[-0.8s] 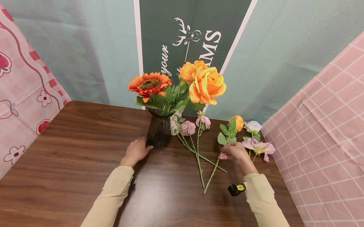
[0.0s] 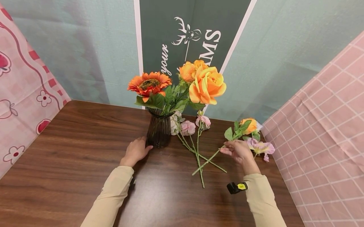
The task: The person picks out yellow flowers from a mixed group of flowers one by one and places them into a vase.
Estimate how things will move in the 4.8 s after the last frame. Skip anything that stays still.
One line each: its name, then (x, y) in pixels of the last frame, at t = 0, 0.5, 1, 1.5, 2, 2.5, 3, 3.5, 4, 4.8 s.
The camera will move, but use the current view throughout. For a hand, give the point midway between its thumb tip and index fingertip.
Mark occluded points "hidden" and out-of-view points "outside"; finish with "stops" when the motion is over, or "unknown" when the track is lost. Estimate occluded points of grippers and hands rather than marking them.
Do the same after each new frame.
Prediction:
small yellow-orange rose with leafy stem: (237, 136) (241, 134) (242, 129) (243, 121) (244, 114) (246, 108) (245, 106) (244, 103) (244, 99) (238, 92)
right hand: (230, 144) (232, 139) (232, 132) (231, 124) (230, 116) (230, 110) (227, 107) (224, 104) (223, 101) (214, 97)

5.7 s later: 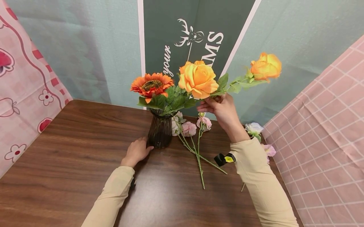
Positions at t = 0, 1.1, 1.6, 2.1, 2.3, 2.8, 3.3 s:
small yellow-orange rose with leafy stem: (234, 84) (226, 84) (222, 85) (218, 86) (216, 86) (202, 92) hidden
right hand: (207, 94) (199, 102) (195, 104) (190, 107) (189, 106) (179, 115) unknown

